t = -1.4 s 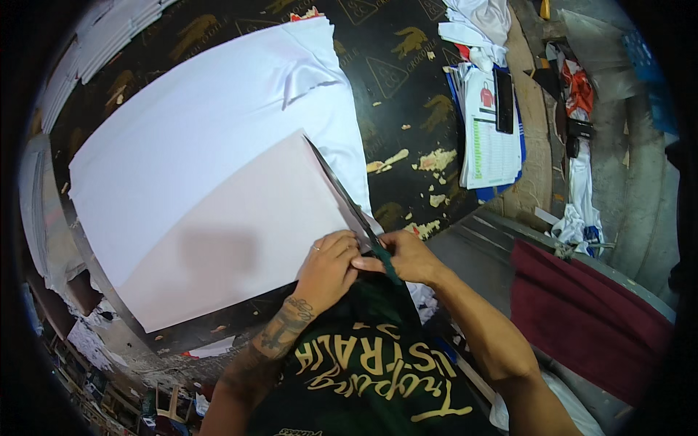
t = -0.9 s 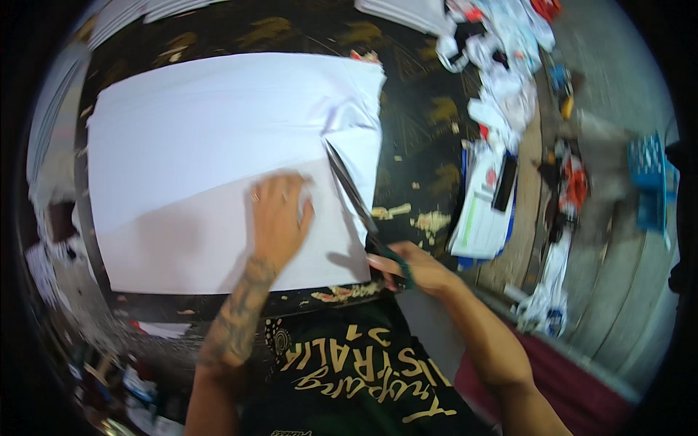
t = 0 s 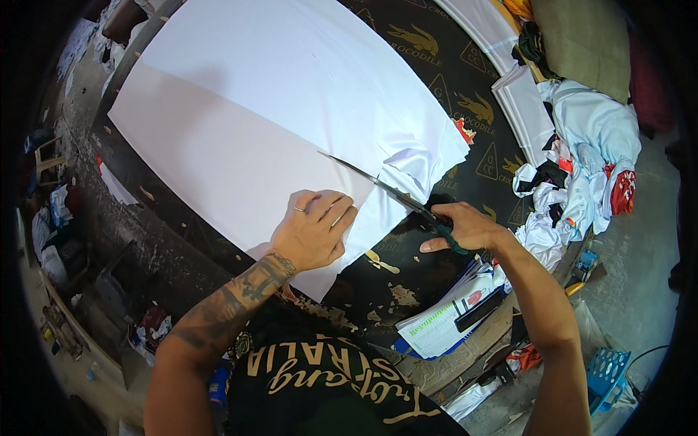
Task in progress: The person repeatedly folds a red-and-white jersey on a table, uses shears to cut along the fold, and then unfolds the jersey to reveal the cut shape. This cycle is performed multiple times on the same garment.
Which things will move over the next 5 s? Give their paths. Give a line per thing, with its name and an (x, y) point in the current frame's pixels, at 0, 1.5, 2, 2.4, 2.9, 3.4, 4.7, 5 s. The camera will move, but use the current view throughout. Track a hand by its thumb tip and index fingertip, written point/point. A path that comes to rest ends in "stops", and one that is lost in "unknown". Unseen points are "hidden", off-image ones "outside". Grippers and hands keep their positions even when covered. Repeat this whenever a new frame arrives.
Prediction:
green-handled tailor shears: (409, 203) (292, 125) (237, 103) (203, 92) (448, 209) (408, 269) (408, 286) (408, 286)
pale pinkish-white tapered fabric panel: (240, 169) (238, 169) (241, 171) (247, 165) (244, 154) (244, 146) (181, 122) (214, 99)
white fabric offcut: (311, 82) (311, 82) (311, 82) (311, 82) (377, 93) hidden hidden hidden
left hand: (337, 236)/(351, 210) (355, 250)/(363, 222) (359, 251)/(370, 231) (362, 242)/(375, 228) (322, 66)/(296, 19) (312, 283)/(314, 267) (161, 137)/(159, 128) (191, 90)/(188, 72)
right hand: (425, 249)/(445, 230) (282, 166)/(332, 148) (215, 139)/(264, 122) (182, 132)/(224, 116) (415, 218)/(423, 230) (394, 302)/(408, 299) (238, 119)/(244, 106) (320, 126)/(364, 115)

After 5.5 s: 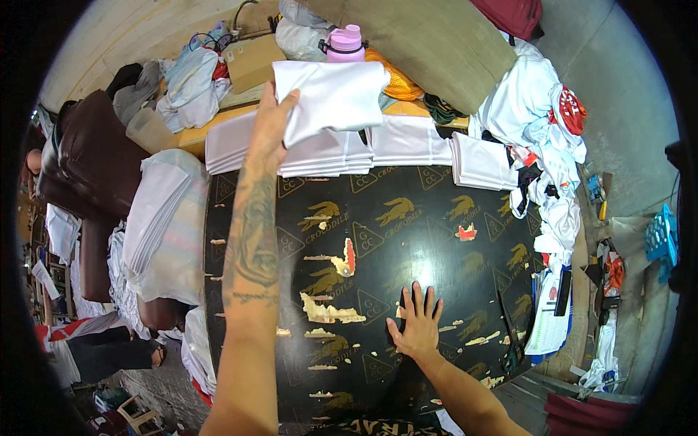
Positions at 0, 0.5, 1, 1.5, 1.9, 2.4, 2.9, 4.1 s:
pale pinkish-white tapered fabric panel: (330, 98) (316, 144) stops
red-and-white number 18 jersey fabric: (199, 376) (199, 376) (199, 376) (231, 417) (191, 430) (259, 420) outside (342, 326)
left hand: (298, 96)/(289, 83) (312, 158)/(315, 146) (330, 264)/(313, 237) (259, 414)/(259, 415) (211, 388)/(212, 385) (265, 404)/(241, 387) outside/(124, 431) (262, 313)/(217, 293)
right hand: (390, 320)/(408, 289) (389, 321)/(407, 290) (393, 310)/(409, 280) (408, 280)/(418, 252) (286, 393)/(272, 370) (624, 337)/(624, 302) (636, 248)/(630, 215) (406, 390)/(412, 357)

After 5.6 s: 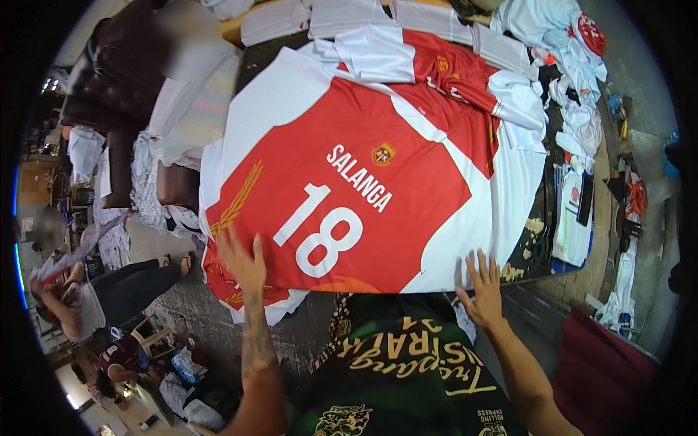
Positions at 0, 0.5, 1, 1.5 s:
red-and-white number 18 jersey fabric: (371, 180) (374, 165) (408, 149) (408, 149)
left hand: (259, 236)/(231, 222) (281, 100)/(260, 82) (364, 201)/(360, 184) (526, 247)/(525, 241)
right hand: (458, 287)/(470, 256) (444, 188)/(464, 163) (581, 218)/(583, 224) (584, 210)/(584, 211)

